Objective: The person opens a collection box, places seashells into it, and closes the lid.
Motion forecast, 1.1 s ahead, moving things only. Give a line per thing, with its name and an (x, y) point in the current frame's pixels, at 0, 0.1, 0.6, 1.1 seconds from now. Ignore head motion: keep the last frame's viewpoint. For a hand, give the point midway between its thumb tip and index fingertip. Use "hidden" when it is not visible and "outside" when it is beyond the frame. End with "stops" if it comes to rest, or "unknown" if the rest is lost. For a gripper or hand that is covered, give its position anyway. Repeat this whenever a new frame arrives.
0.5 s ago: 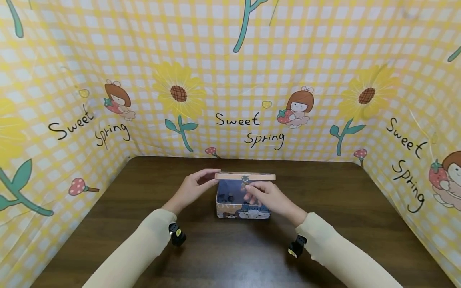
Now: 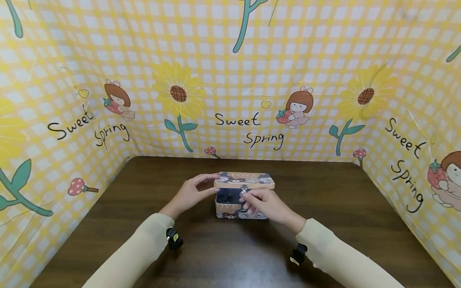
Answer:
left hand: (208, 182) (208, 183) (210, 190) (210, 197)
right hand: (231, 199) (231, 201) (231, 208) (231, 214)

